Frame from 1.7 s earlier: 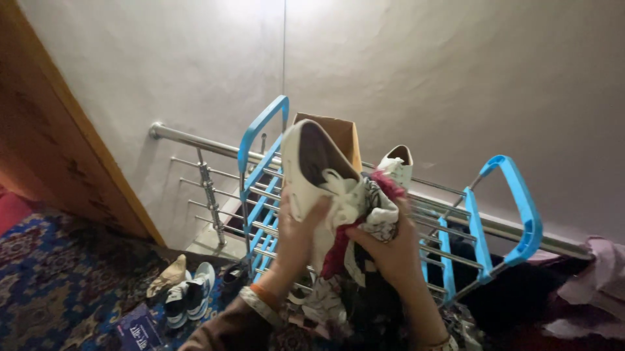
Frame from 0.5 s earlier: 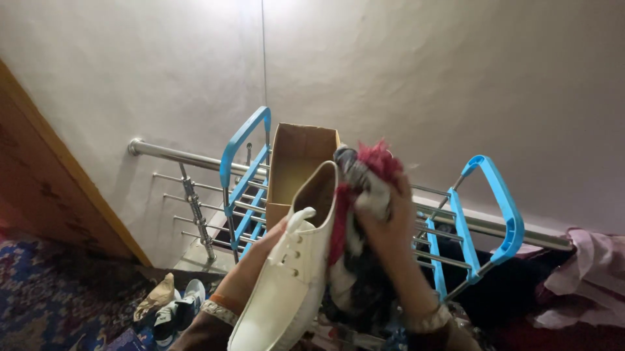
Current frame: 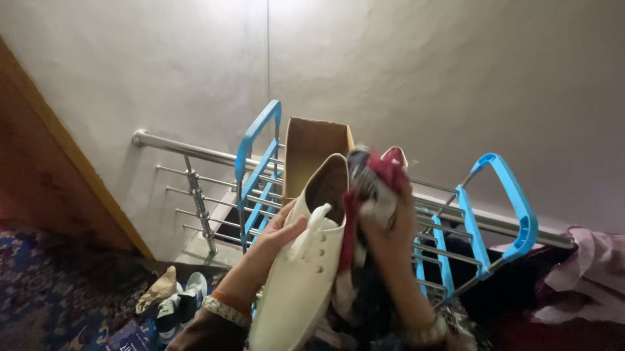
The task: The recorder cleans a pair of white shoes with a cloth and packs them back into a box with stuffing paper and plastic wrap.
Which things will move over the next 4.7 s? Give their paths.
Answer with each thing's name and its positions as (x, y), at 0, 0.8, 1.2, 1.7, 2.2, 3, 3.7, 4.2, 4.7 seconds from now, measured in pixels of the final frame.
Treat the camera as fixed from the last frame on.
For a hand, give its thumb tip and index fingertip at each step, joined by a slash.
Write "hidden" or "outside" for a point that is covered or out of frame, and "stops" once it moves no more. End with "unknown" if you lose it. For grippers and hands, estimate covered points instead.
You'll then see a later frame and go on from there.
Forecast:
white lace-up shoe: (305, 255) (277, 222) (273, 248) (295, 225) (361, 256) (458, 217) (455, 219) (460, 224) (460, 224)
white lace-up shoe: (394, 158) (394, 158) (394, 158) (394, 158) (394, 158) (394, 158) (394, 158) (394, 158) (418, 188)
red, black and white cloth: (371, 214) (355, 256) (359, 250) (353, 245) (439, 239) (480, 288) (490, 275) (488, 279) (491, 285)
left hand: (303, 217)/(318, 197) (246, 213)/(286, 206) (242, 229)/(277, 225) (287, 252)/(278, 196) (344, 297)/(354, 219) (443, 205)/(453, 200) (442, 212)/(437, 203) (464, 221)/(447, 189) (421, 195)/(408, 164)
right hand: (360, 208)/(373, 187) (318, 284)/(332, 250) (346, 269)/(360, 249) (337, 276)/(356, 246) (444, 210)/(461, 190) (473, 324)/(484, 299) (475, 303)/(489, 282) (468, 295)/(489, 285) (478, 302)/(495, 287)

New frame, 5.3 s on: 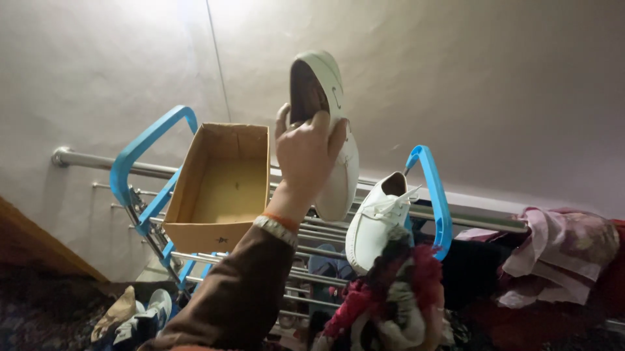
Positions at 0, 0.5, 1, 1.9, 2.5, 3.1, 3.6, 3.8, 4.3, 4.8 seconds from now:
white lace-up shoe: (324, 132) (232, 143) (197, 236) (127, 270) (220, 257) (199, 271) (199, 263) (203, 266) (137, 325) outside
red, black and white cloth: (391, 297) (353, 301) (327, 318) (288, 294) (226, 342) (427, 186) (241, 294) stops
left hand: (345, 120)/(327, 134) (188, 123)/(206, 133) (125, 190)/(154, 196) (46, 232)/(82, 237) (174, 249)/(194, 234) (146, 266)/(168, 249) (138, 274)/(156, 257) (137, 286)/(166, 263) (27, 301)/(84, 270) outside/(14, 282)
right hand: (399, 325)/(408, 303) (344, 315)/(377, 268) (376, 271)/(344, 267) (329, 250)/(313, 256) (301, 301)/(320, 258) (463, 193)/(467, 185) (262, 295)/(276, 237) (250, 266)/(255, 247) (179, 262)/(149, 261) (111, 298)/(125, 294)

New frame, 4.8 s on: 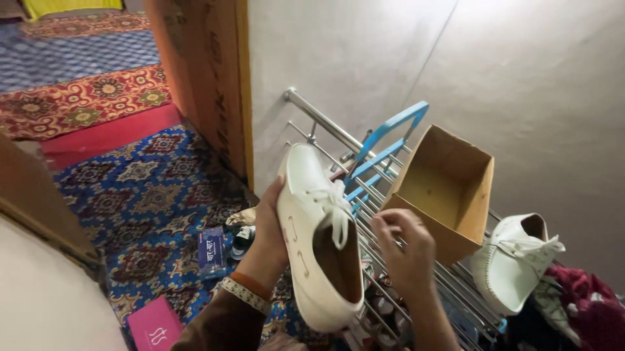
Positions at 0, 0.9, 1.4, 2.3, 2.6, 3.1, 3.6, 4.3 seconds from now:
white lace-up shoe: (317, 234) (323, 243) (317, 247) (308, 244) (303, 240) (261, 232) (220, 244) (134, 256)
crumpled brown stuffing paper: hidden hidden hidden hidden hidden (308, 257) (290, 261) (298, 284)
left hand: (280, 176)/(321, 174) (298, 183)/(325, 176) (292, 183)/(316, 181) (286, 182)/(301, 181) (277, 182)/(296, 183) (229, 185)/(252, 184) (180, 201)/(204, 194) (67, 230)/(96, 213)
right hand: (372, 226)/(368, 227) (344, 241)/(356, 233) (339, 249)/(345, 250) (322, 239)/(329, 221) (316, 244)/(322, 239) (320, 257)/(315, 251) (288, 243)/(283, 239) (300, 266)/(303, 264)

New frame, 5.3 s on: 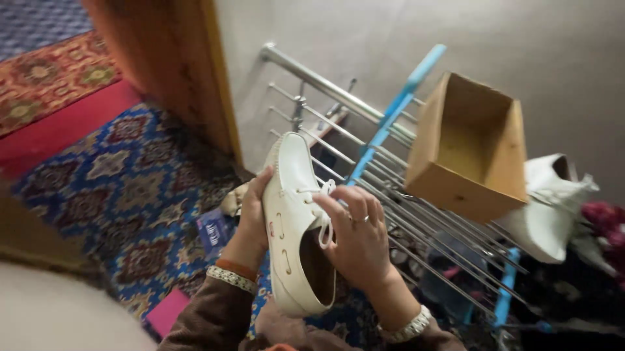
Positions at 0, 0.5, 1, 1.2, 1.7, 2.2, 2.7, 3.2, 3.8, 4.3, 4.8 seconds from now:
white lace-up shoe: (298, 222) (382, 231) (461, 256) (457, 256) (458, 248) (465, 246) (442, 235) (475, 246) (471, 273) (472, 272) (469, 266)
red, black and white cloth: (601, 249) (601, 249) (601, 249) outside outside outside (567, 270) outside outside outside outside
left hand: (269, 167)/(299, 165) (346, 187)/(374, 185) (446, 214)/(476, 219) (444, 216)/(461, 219) (441, 199)/(479, 209) (440, 194)/(485, 208) (413, 202)/(438, 207) (475, 202)/(493, 222) (499, 235)/(499, 217) (507, 227)/(502, 210) (522, 207)/(546, 201)
right hand: (322, 220)/(319, 194) (419, 236)/(433, 233) (617, 248)/outside (570, 247)/outside (617, 278)/outside (535, 283)/(593, 250) (498, 293)/(526, 264) outside (517, 251)/outside (541, 252)/(612, 226) (547, 231)/outside

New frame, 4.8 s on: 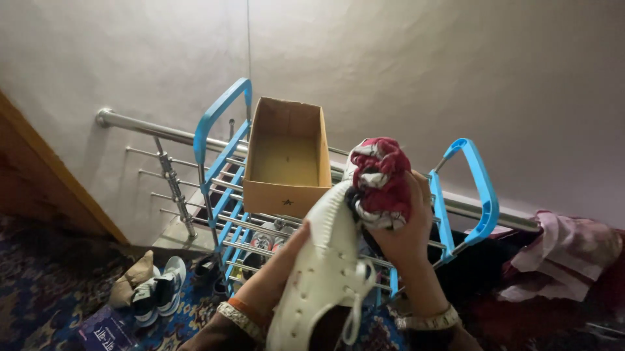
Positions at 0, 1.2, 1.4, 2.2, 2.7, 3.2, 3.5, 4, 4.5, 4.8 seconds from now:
white lace-up shoe: (322, 268) (341, 205) (356, 233) (353, 177) (329, 227) (330, 201) (324, 192) (321, 210) (310, 168) (313, 197)
red, black and white cloth: (379, 185) (372, 197) (403, 158) (322, 217) (331, 189) (394, 164) (372, 207) (415, 151) (310, 228) (356, 203)
left hand: (336, 201)/(362, 184) (346, 243)/(334, 179) (348, 264)/(344, 190) (324, 242)/(321, 196) (325, 251)/(314, 200) (297, 225)/(323, 211) (292, 199)/(316, 186) (303, 230)/(328, 198) (283, 201)/(304, 192) (309, 223)/(309, 182)
right hand: (361, 213)/(397, 171) (372, 229)/(377, 191) (408, 194)/(408, 153) (333, 233)/(328, 200) (335, 219)/(329, 191) (377, 208)/(408, 161) (351, 246)/(394, 191) (390, 182)/(434, 141) (317, 264)/(324, 223) (359, 244)/(366, 191)

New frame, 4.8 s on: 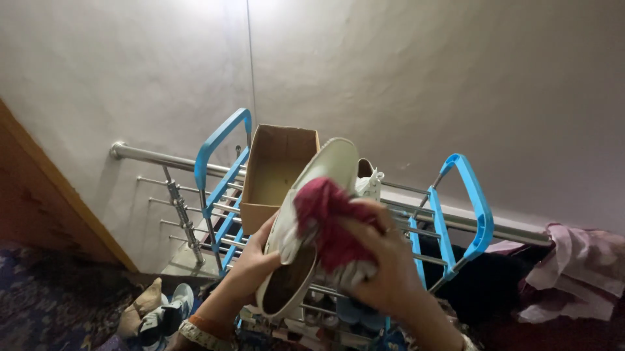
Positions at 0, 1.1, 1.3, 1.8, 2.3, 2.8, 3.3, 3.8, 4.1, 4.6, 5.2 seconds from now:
white lace-up shoe: (298, 224) (318, 252) (306, 257) (321, 245) (294, 224) (291, 207) (296, 193) (309, 195) (285, 174) (303, 154) (342, 210)
red, black and white cloth: (334, 229) (376, 186) (351, 211) (386, 181) (347, 201) (285, 293) (292, 280) (372, 240) (372, 251) (340, 207) (387, 155)
left hand: (294, 251)/(295, 210) (299, 284)/(297, 213) (297, 281)/(296, 209) (298, 280)/(300, 216) (273, 237)/(298, 230) (252, 229)/(286, 223) (264, 224)/(288, 209) (288, 190)/(318, 181) (309, 192)/(282, 168) (320, 220)/(277, 174) (344, 247)/(315, 197)
right hand: (341, 270)/(342, 216) (386, 224)/(381, 184) (367, 247)/(351, 211) (376, 216)/(393, 173) (361, 237)/(356, 197) (309, 317)/(298, 302) (315, 327)/(311, 280) (356, 287)/(378, 233) (343, 290)/(385, 240) (343, 255)/(352, 202) (381, 207)/(393, 154)

